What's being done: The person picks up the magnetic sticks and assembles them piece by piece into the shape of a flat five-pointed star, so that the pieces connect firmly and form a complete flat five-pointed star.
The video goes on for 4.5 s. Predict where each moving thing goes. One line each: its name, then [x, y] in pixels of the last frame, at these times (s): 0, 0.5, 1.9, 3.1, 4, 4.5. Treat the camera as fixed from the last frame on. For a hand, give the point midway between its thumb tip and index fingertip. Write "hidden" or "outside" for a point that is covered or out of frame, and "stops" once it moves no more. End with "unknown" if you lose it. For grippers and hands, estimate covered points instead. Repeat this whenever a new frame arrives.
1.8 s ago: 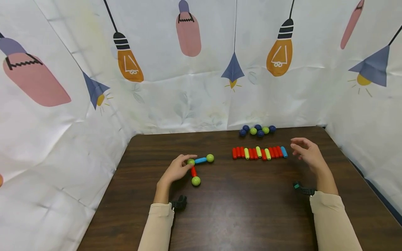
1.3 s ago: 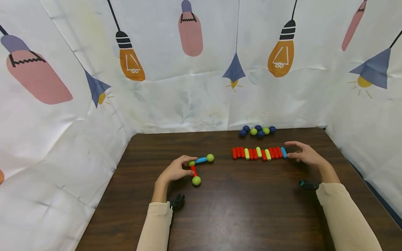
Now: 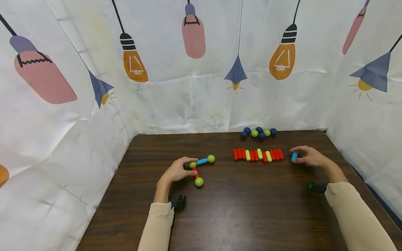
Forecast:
light blue magnetic stick: [294, 158] [296, 161] [280, 160] [219, 165] stops
right hand: [287, 156] [292, 163] [275, 163] [213, 168] stops

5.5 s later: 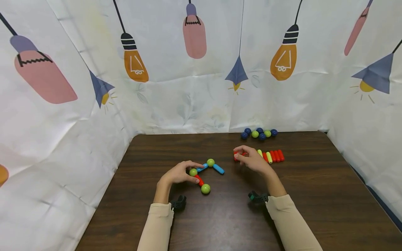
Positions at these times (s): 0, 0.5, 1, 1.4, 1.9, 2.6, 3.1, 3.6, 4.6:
dark blue magnetic ball: [244, 135] [244, 135] [244, 135] [244, 135] [243, 138] [240, 140] [236, 140] [229, 168] [224, 169]
right hand: [229, 155] [250, 144] [244, 138] [239, 136] [237, 139] [235, 141] [230, 141] [223, 169] [217, 171]

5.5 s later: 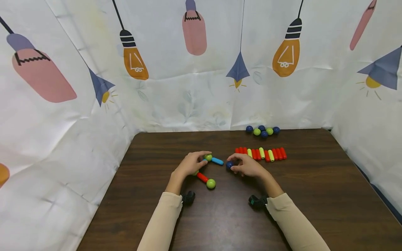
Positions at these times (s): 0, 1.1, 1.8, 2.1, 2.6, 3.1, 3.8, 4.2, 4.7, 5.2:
light blue magnetic stick: [217, 161] [214, 164] [205, 160] [201, 159] [200, 160] [200, 160] [200, 160] [200, 160] [202, 163] [202, 164]
dark blue magnetic ball: [229, 165] [224, 165] [215, 159] [210, 156] [208, 157] [208, 157] [209, 157] [208, 157] [209, 159] [211, 160]
red magnetic stick: [283, 153] [283, 153] [283, 153] [283, 153] [283, 153] [283, 154] [297, 162] [295, 168] [239, 166] [220, 164]
left hand: [203, 158] [198, 163] [191, 162] [188, 162] [192, 163] [191, 164] [192, 163] [192, 163] [194, 166] [196, 168]
right hand: [224, 166] [217, 167] [230, 157] [253, 145] [282, 147] [278, 153] [293, 164] [292, 169] [237, 169] [216, 167]

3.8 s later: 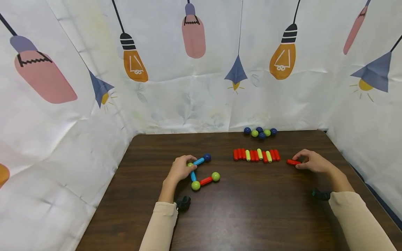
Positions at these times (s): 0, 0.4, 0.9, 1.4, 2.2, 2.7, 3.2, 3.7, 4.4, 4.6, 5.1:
red magnetic stick: [293, 162] [291, 168] [237, 166] [219, 165] [217, 166] [214, 165] stops
dark blue magnetic ball: [262, 136] [262, 136] [262, 136] [262, 136] [262, 136] [262, 136] [262, 136] [261, 136] [260, 137] [253, 138] [226, 166]
left hand: [190, 164] [191, 164] [193, 167] [195, 169] [197, 167] [199, 163] stops
right hand: [290, 164] [289, 169] [236, 169] [215, 168] [215, 170] [223, 159] [254, 135] [257, 137] [252, 139] [246, 139] [219, 167]

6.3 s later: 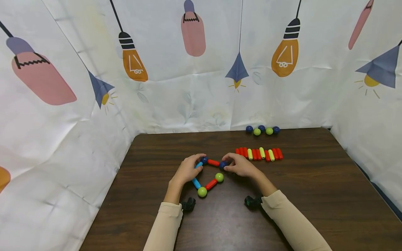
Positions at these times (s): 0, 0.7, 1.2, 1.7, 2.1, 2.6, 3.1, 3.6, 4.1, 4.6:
red magnetic stick: [280, 153] [280, 153] [280, 153] [278, 153] [282, 155] [294, 160] [291, 171] [270, 167] [242, 170] [228, 170]
left hand: [198, 162] [200, 162] [199, 162] [199, 162] [199, 162] [200, 163] [203, 165] [202, 165] [212, 178] [211, 182]
right hand: [218, 166] [263, 148] [277, 148] [275, 152] [278, 154] [286, 162] [288, 174] [265, 169] [237, 170] [224, 169]

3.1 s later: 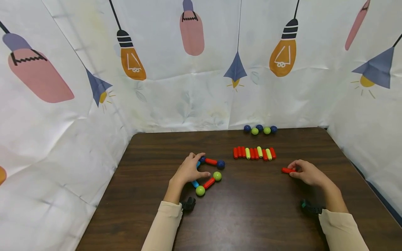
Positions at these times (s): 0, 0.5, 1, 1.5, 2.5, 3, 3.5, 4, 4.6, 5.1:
dark blue magnetic ball: [220, 165] [221, 164] [220, 165] [220, 164] [219, 163] [220, 161] [220, 160] [220, 160] [218, 155] [217, 154]
red magnetic stick: [288, 170] [268, 166] [240, 169] [226, 169] [221, 172] [218, 171] [216, 170] [217, 168] [220, 168] [221, 172]
left hand: [201, 164] [201, 164] [210, 177] [209, 180] [202, 169] [198, 163] [194, 162] stops
right hand: [285, 173] [263, 167] [235, 169] [222, 168] [217, 168] [215, 169] [215, 168] [212, 166] [211, 171] [212, 175]

